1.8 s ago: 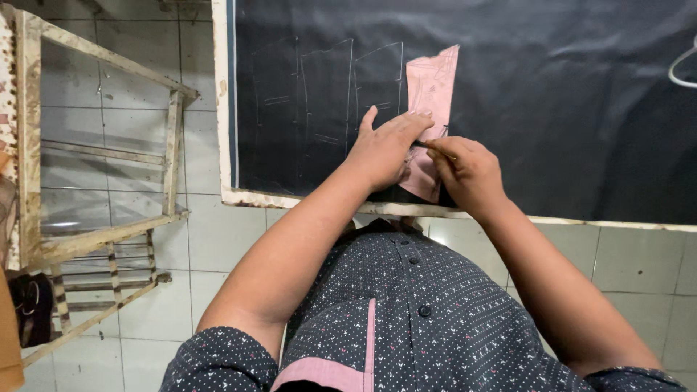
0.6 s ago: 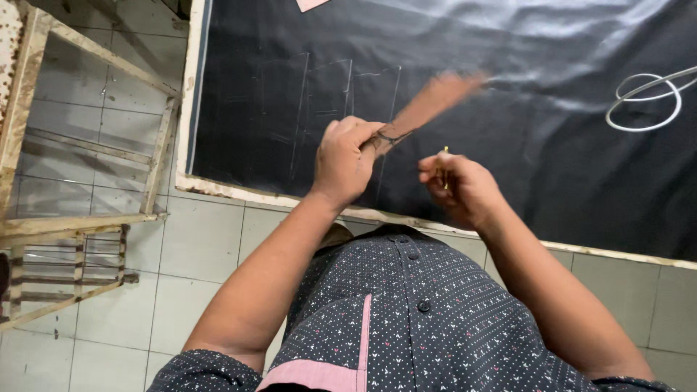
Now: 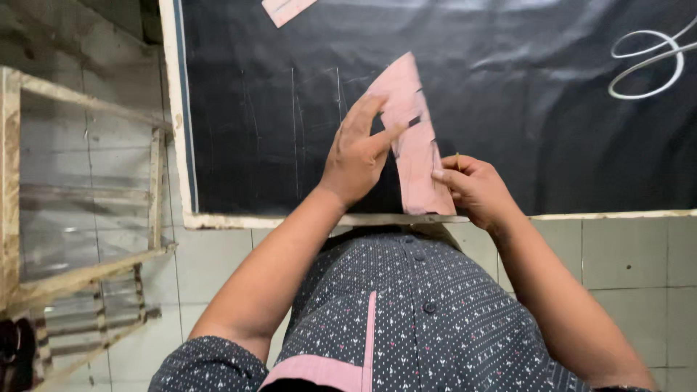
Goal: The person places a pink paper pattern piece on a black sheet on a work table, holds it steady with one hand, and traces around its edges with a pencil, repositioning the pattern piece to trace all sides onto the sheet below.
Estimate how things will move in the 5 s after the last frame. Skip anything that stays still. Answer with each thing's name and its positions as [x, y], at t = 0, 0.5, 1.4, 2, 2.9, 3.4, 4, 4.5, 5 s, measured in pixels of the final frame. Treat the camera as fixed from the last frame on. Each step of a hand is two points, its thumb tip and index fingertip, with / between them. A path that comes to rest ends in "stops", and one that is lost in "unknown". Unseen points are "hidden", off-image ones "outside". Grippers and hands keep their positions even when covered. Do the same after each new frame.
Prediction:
thin yellow pencil: [457, 162] [450, 167] [454, 174] [454, 174] [452, 174] [445, 172] hidden hidden hidden
left hand: [385, 145]/[400, 128] [397, 185]/[403, 142] [394, 186]/[401, 144] [395, 188]/[402, 145] [394, 188]/[401, 145] [391, 185]/[407, 163] [436, 226]/[440, 212] [442, 219]/[440, 211] [436, 189]/[424, 177]
right hand: [438, 171]/[434, 170] [434, 171]/[441, 156] [436, 177]/[438, 160] [437, 179]/[439, 160] [435, 179]/[438, 160] [435, 180]/[438, 163] [397, 181]/[397, 175] [404, 172]/[404, 163] [411, 151]/[414, 145]

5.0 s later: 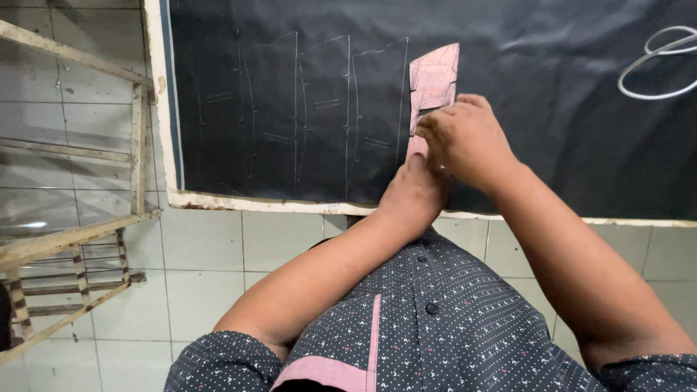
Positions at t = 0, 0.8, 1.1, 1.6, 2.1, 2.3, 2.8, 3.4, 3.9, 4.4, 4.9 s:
thin yellow pencil: hidden hidden hidden hidden [466, 45] [461, 79] [462, 94] [459, 143] [453, 213] [434, 203] [414, 195]
left hand: [442, 177]/[431, 164] [432, 163]/[439, 137] [428, 166]/[437, 134] [429, 165]/[438, 133] [425, 172]/[435, 134] [426, 170]/[435, 131] [421, 171]/[435, 132] [414, 172]/[432, 139] [414, 182]/[434, 137] stops
right hand: [421, 136]/[425, 130] [418, 77]/[422, 76] [413, 66]/[419, 63] [435, 46]/[442, 47] [473, 39]/[475, 40] [465, 73]/[469, 72] [464, 104]/[465, 98] [461, 154]/[461, 146] [456, 223]/[456, 213] [440, 215]/[438, 203] [419, 220]/[415, 201]

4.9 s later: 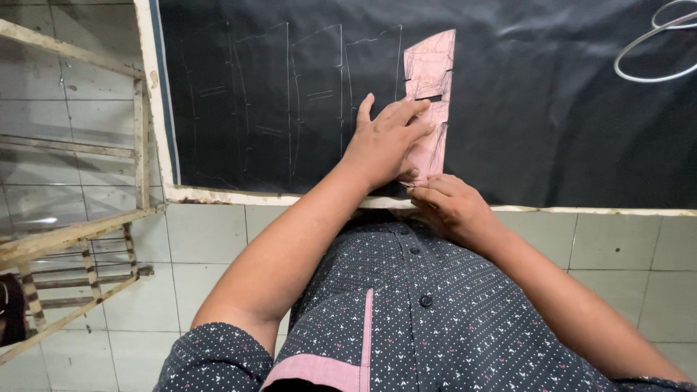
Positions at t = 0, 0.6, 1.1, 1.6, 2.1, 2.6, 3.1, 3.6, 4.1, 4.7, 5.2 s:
pink paper pattern piece with slot: [428, 110] [425, 113] [427, 113] [426, 114] [422, 114] [425, 113] [419, 115] [481, 123] [465, 111] stops
thin yellow pencil: [412, 186] [457, 105] [462, 93] [441, 98] [437, 93] [447, 92] [468, 142] [529, 139] [505, 138] [506, 148] [504, 147]
left hand: [409, 171]/[429, 129] [412, 154]/[423, 129] [408, 154]/[421, 127] [406, 153]/[417, 128] [409, 152]/[418, 124] [408, 163]/[421, 126] [407, 138]/[389, 118] [459, 132]/[476, 117] [436, 147]/[441, 93] [439, 149]/[446, 94] [437, 150]/[445, 97]
right hand: [417, 212]/[412, 193] [444, 105]/[441, 101] [444, 95]/[444, 90] [433, 104]/[431, 97] [439, 97]/[439, 90] [449, 100]/[451, 93] [467, 128]/[452, 130] [515, 125]/[502, 136] [480, 141]/[484, 135] [484, 149]/[486, 133] [482, 151]/[483, 136]

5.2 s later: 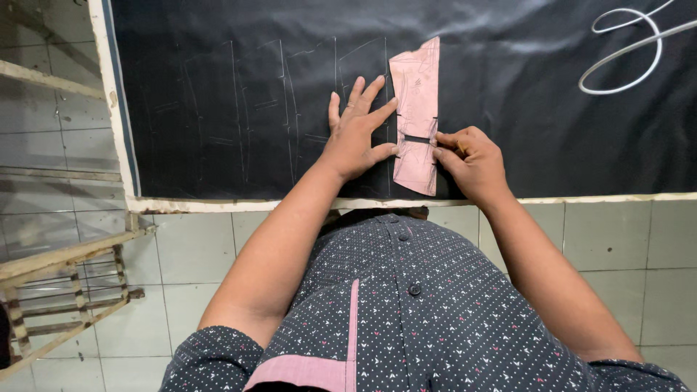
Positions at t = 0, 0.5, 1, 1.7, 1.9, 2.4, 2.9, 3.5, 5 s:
thin yellow pencil: [457, 147] [460, 148] [460, 149] [461, 149] [462, 149] [445, 118] [402, 148] hidden [436, 39]
left hand: [395, 154]/[397, 103] [397, 156]/[398, 104] [397, 156]/[397, 103] [396, 164]/[404, 127] [397, 162]/[407, 125] [419, 170]/[416, 137] [414, 185]/[414, 167] [418, 177]/[416, 162] [416, 170]/[420, 153]
right hand: [437, 152]/[437, 138] [437, 154]/[440, 138] [438, 154]/[439, 139] [437, 155]/[440, 138] [438, 154]/[441, 138] [447, 119]/[444, 116] [401, 137]/[401, 135] [409, 114]/[414, 111] [437, 32]/[442, 33]

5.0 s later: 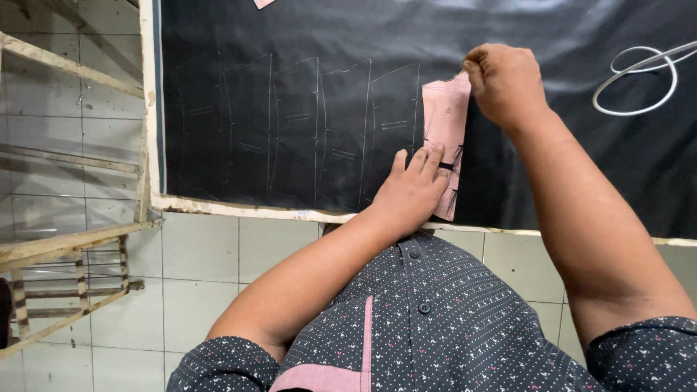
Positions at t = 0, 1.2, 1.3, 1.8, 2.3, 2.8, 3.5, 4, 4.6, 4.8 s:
thin yellow pencil: [465, 69] [478, 148] [481, 150] [465, 195] [470, 224] [464, 230] [421, 205] [431, 183] [451, 166] [455, 169]
left hand: [434, 191]/[438, 176] [429, 193]/[438, 175] [429, 193]/[439, 174] [423, 189]/[438, 175] [418, 199]/[433, 173] [417, 180]/[433, 173] [421, 176]/[434, 173] [417, 184]/[432, 172] [414, 188]/[431, 143] [416, 189]/[432, 143]
right hand: [466, 62]/[471, 63] [471, 150]/[472, 145] [474, 151]/[475, 148] [464, 201]/[465, 193] [464, 226]/[462, 218] [459, 239]/[458, 228] [423, 212]/[421, 202] [436, 189]/[437, 181] [446, 169]/[445, 163] [455, 171]/[458, 166]

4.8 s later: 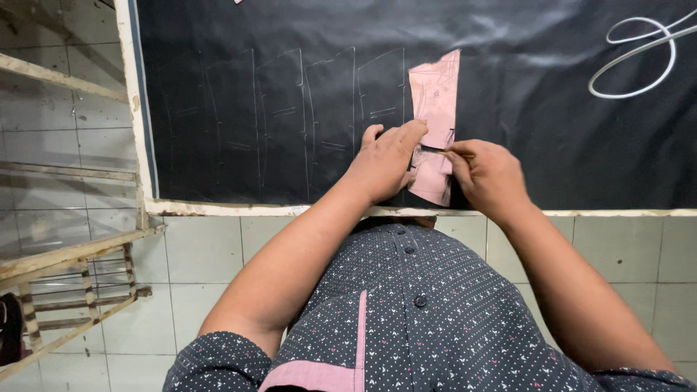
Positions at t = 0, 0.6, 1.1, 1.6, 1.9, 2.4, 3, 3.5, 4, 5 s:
pink paper pattern piece with slot: [435, 127] [434, 127] [435, 127] [436, 126] [436, 122] [432, 128] [428, 89] [485, 122] [468, 126] [469, 124]
thin yellow pencil: [449, 154] [434, 152] [427, 168] [422, 160] [441, 158] [472, 154] [475, 123] [519, 95] [494, 147] [499, 148]
left hand: [411, 177]/[424, 129] [411, 176]/[422, 129] [409, 186]/[421, 132] [410, 184]/[422, 130] [405, 182]/[423, 128] [408, 187]/[421, 139] [405, 186]/[403, 116] [415, 172]/[408, 129] [440, 173]/[448, 126] [441, 174]/[449, 126]
right hand: [449, 156]/[452, 150] [441, 163]/[440, 152] [426, 170]/[427, 162] [420, 166]/[424, 159] [420, 152]/[422, 147] [458, 155]/[452, 155] [464, 127]/[459, 123] [501, 111]/[508, 103] [489, 164]/[489, 130] [489, 163]/[489, 131]

